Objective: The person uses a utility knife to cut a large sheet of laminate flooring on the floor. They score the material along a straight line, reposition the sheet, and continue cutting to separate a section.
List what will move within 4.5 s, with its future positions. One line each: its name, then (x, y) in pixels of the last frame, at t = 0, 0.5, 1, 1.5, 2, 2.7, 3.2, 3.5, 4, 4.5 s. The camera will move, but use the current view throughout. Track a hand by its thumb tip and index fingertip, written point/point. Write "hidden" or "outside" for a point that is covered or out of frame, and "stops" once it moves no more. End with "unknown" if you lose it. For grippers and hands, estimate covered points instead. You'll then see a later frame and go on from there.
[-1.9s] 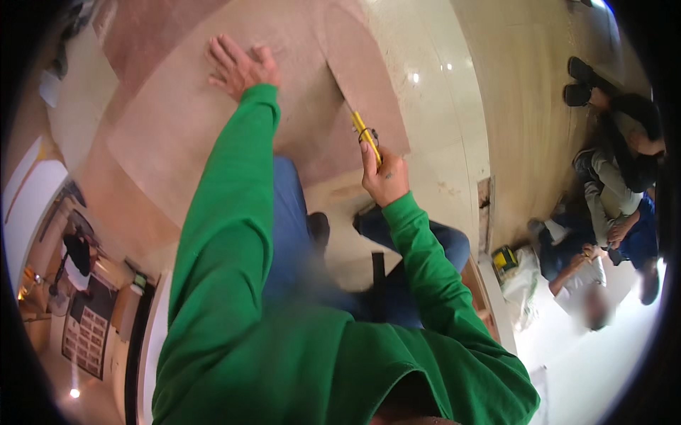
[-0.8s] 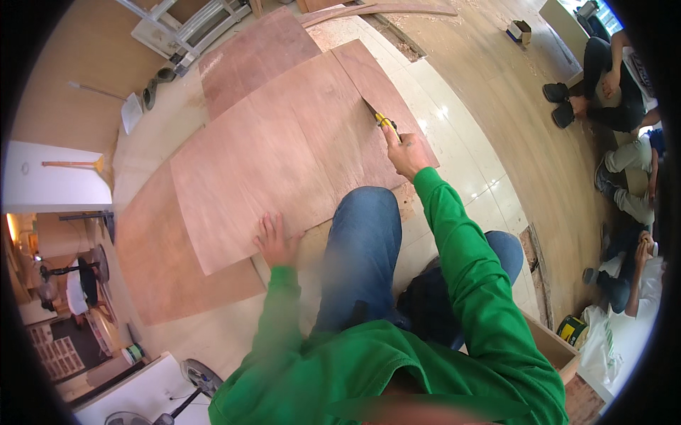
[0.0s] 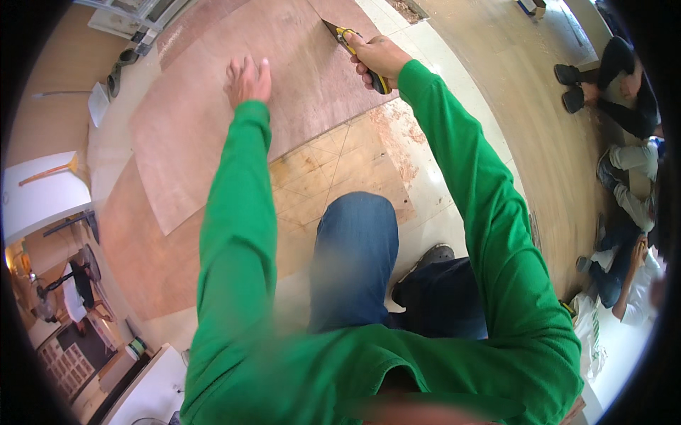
yellow-handled hand saw: (345, 38) (352, 45) (354, 42) (414, 85) (398, 77) (376, 60) (386, 79) (387, 81) (394, 87) (392, 87)
large thin pinkish plywood sheet: (250, 85) (266, 103) stops
left hand: (265, 62)/(245, 56) (271, 46)/(247, 39) (275, 45)/(249, 38) stops
right hand: (346, 37)/(356, 64) (364, 57)/(368, 79) (360, 49)/(368, 62) (429, 88)/(450, 114) (405, 72)/(418, 105) (373, 58)/(389, 83) (384, 78)/(397, 107) (388, 86)/(399, 116) (398, 92)/(412, 121) (397, 96)/(409, 123)

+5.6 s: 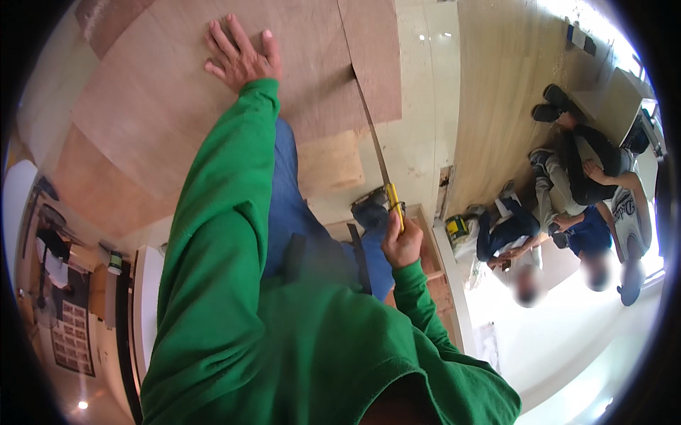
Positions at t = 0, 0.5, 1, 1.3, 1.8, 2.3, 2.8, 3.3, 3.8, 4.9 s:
yellow-handled hand saw: (390, 191) (385, 189) (391, 186) (375, 132) (371, 123) (368, 115) (364, 118) (363, 114) (365, 106) (367, 110)
left hand: (272, 31)/(231, 15) (265, 33)/(225, 18) (274, 31)/(233, 15) (271, 31)/(231, 15) (271, 32)/(230, 15) (269, 31)/(230, 14) (288, 55)/(246, 40) (287, 51)/(247, 35) (285, 41)/(244, 24) (279, 102)/(240, 57)
right hand: (390, 210)/(389, 216) (382, 209)/(381, 220) (391, 204)/(389, 215) (374, 149)/(375, 167) (371, 148)/(371, 165) (366, 135)/(367, 152) (361, 132)/(365, 150) (360, 130)/(363, 144) (363, 126)/(363, 135) (369, 129)/(365, 141)

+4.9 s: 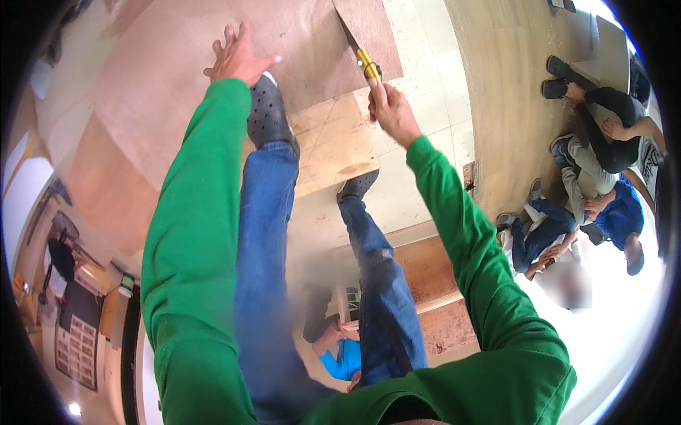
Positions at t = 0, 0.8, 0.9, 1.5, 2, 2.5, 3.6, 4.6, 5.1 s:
yellow-handled hand saw: (365, 62) (376, 66) (374, 64) (377, 70) (374, 81) (372, 73) (378, 81) (399, 114) (412, 132)
left hand: (275, 62)/(239, 24) (306, 55)/(257, 5) (305, 55)/(257, 4) (302, 52)/(254, 6) (307, 51)/(258, 3) (307, 51)/(258, 4) (310, 48)/(256, 2) (307, 51)/(257, 1) (281, 79)/(269, 46)
right hand: (369, 77)/(370, 100) (383, 87)/(386, 115) (382, 86)/(384, 115) (386, 93)/(388, 120) (377, 103)/(384, 128) (374, 96)/(379, 118) (380, 108)/(386, 130) (410, 155)/(414, 169) (414, 168)/(417, 168)

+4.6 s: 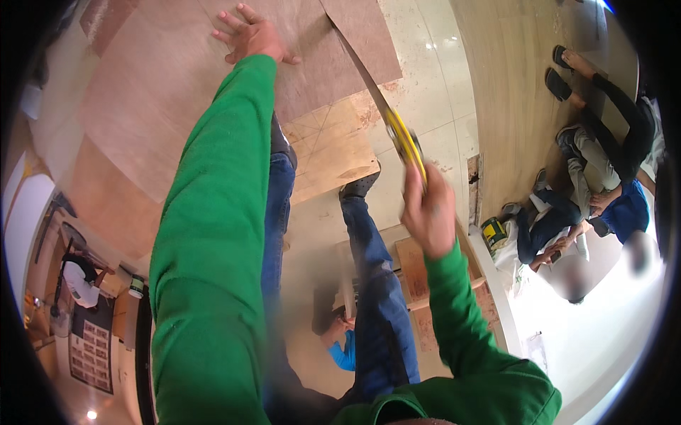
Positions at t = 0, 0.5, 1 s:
yellow-handled hand saw: (396, 125) (411, 142) (412, 149)
left hand: (296, 55)/(237, 6) (271, 87)/(255, 53) (368, 234)/(365, 214)
right hand: (408, 171)/(412, 184) (413, 181)/(416, 180) (403, 186)/(417, 181)

